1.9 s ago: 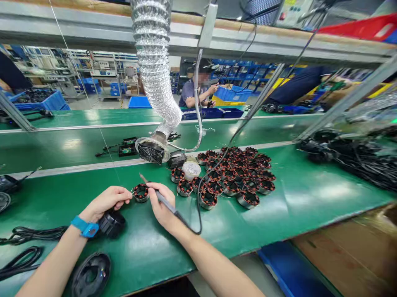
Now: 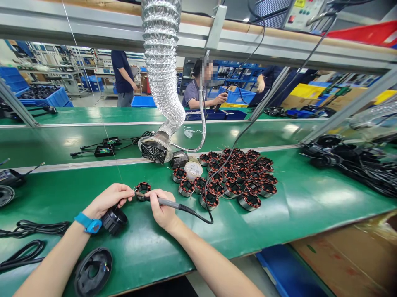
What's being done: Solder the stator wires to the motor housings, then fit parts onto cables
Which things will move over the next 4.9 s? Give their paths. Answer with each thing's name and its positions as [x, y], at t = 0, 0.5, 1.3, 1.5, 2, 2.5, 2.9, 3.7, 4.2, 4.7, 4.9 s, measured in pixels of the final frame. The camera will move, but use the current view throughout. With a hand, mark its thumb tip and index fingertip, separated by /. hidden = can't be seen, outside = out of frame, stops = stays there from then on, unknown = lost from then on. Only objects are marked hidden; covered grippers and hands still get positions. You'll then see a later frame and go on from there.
grey soldering iron: [161, 201] [162, 200] [164, 198] [165, 198] [166, 198] [167, 197] [167, 197] [151, 189] stops
ribbed black motor housing with cable: [115, 220] [114, 221] [114, 221] [114, 221] [114, 220] [113, 216] [114, 212] [114, 214] [116, 216] stops
right hand: [152, 193]/[144, 197] [156, 192]/[146, 196] [158, 191]/[148, 194] [158, 190]/[149, 193] [158, 190]/[149, 192] [160, 189]/[151, 191] [159, 188]/[151, 189] [143, 196]/[143, 175] [141, 199]/[141, 177] stops

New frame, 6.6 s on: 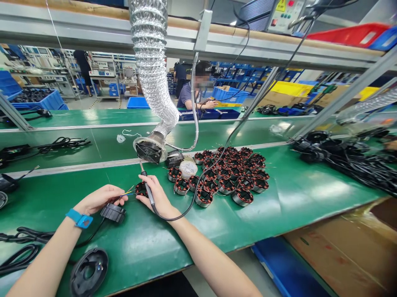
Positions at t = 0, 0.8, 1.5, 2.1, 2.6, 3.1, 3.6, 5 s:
grey soldering iron: [148, 189] [147, 188] [146, 189] [145, 190] [145, 189] [168, 191] [177, 195] [149, 189]
copper-wound stator: [141, 190] [140, 191] [140, 191] [138, 192] [129, 191] [114, 178] stops
copper-wound stator: [182, 186] [182, 186] [182, 186] [182, 186] [182, 186] [182, 186] [175, 198] [144, 194]
ribbed black motor housing with cable: [113, 213] [112, 211] [115, 210] [116, 211] [110, 200] [97, 188] stops
round black motor housing with cable: [89, 272] [89, 272] [89, 272] [89, 272] [89, 272] [89, 272] hidden [122, 232]
thin solder wire: [100, 155] [101, 154] [108, 155] [107, 155] [97, 155] [63, 153] [101, 151] [101, 151]
left hand: [128, 191]/[126, 201] [128, 188]/[123, 200] [132, 190]/[124, 198] [133, 190]/[131, 194] [121, 178]/[121, 181] [71, 162]/[82, 162] unknown
right hand: [138, 197]/[139, 176] [138, 199]/[137, 177] [138, 200]/[137, 178] [136, 201]/[135, 179] [135, 199]/[137, 177] [162, 189]/[159, 174] [171, 196]/[169, 182] [143, 197]/[139, 179]

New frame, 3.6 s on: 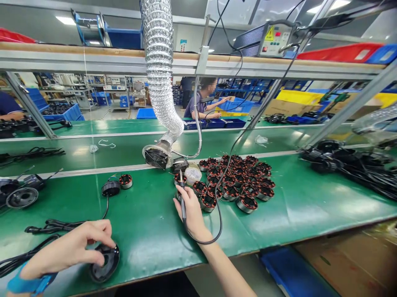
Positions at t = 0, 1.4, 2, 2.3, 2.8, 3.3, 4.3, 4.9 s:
grey soldering iron: [182, 198] [157, 191] [155, 192] [155, 192] [155, 193] [153, 194] [157, 192] [156, 189]
copper-wound stator: [181, 197] [154, 192] [153, 192] [154, 191] [153, 192] [153, 192] [154, 190] [155, 189]
round black motor housing with cable: hidden [132, 229] [133, 225] [133, 225] [134, 225] [135, 227] [133, 217] [133, 220]
thin solder wire: [94, 157] [94, 157] [94, 157] [94, 157] [94, 157] [118, 156] [128, 160] [123, 159]
right hand: [177, 199]/[175, 186] [151, 198]/[149, 181] [149, 198]/[148, 182] [150, 198]/[148, 182] [151, 201]/[148, 183] [147, 203]/[145, 185] [152, 200]/[150, 181] [148, 193]/[148, 179]

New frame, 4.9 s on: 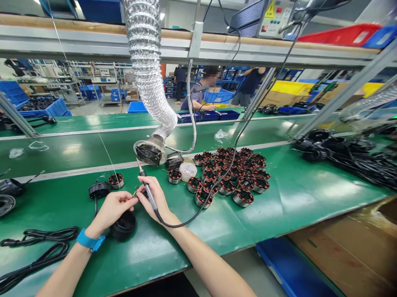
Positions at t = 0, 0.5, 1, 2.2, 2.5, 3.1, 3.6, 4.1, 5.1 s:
grey soldering iron: [148, 189] [147, 191] [148, 190] [145, 194] [140, 201] [146, 195] [145, 195] [153, 191] [160, 188]
round black motor housing with cable: [123, 225] [125, 232] [124, 229] [124, 232] [125, 239] [123, 233] [123, 231] [122, 220] [123, 218]
thin solder wire: [109, 158] [106, 158] [101, 158] [104, 158] [101, 159] [110, 160] [108, 159] [104, 159] [108, 158]
left hand: [140, 199]/[135, 206] [136, 202]/[136, 208] [139, 202]/[132, 205] [138, 206]/[137, 207] [138, 215]/[138, 215] [141, 202]/[136, 207] [139, 197]/[135, 203] [132, 188]/[130, 192] [136, 187]/[133, 192]
right hand: [139, 194]/[138, 179] [136, 200]/[137, 182] [137, 198]/[139, 182] [133, 203]/[135, 185] [133, 203]/[127, 192] [141, 197]/[135, 186] [141, 195]/[135, 185] [146, 185]/[142, 179] [151, 185]/[145, 187]

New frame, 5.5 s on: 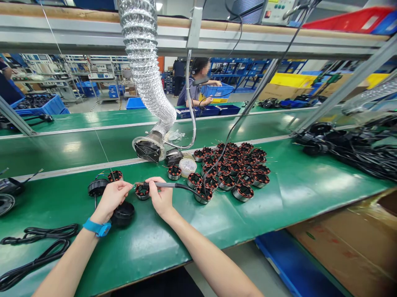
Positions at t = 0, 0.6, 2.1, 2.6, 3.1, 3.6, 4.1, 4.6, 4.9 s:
grey soldering iron: [160, 184] [155, 187] [144, 184] [146, 184] [158, 184] stops
right hand: [151, 181]/[145, 182] [145, 182]/[140, 179] [138, 187]/[134, 175] [139, 185]/[136, 174] [151, 181]/[146, 184] [150, 183]/[145, 186] [152, 180]/[147, 184] [154, 178]/[149, 182] [150, 179]/[145, 179]

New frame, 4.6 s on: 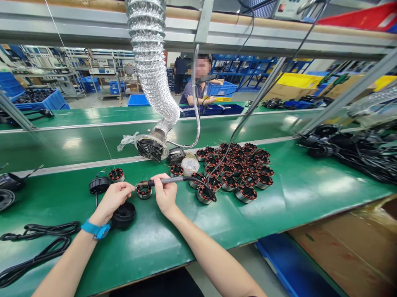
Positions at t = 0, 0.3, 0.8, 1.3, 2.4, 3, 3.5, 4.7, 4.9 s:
grey soldering iron: [164, 181] [161, 181] [143, 186] [142, 188] [148, 186] [164, 188] [161, 191] [149, 187] [148, 187]
thin solder wire: [110, 155] [110, 155] [110, 155] [113, 155] [109, 155] [108, 156] [107, 156] [107, 154] [101, 153]
right hand: [157, 177]/[151, 181] [152, 178]/[147, 178] [138, 187]/[131, 176] [139, 188]/[130, 178] [143, 190]/[140, 176] [156, 182]/[150, 186] [151, 185]/[145, 190] [140, 191]/[141, 175] [138, 196]/[138, 174]

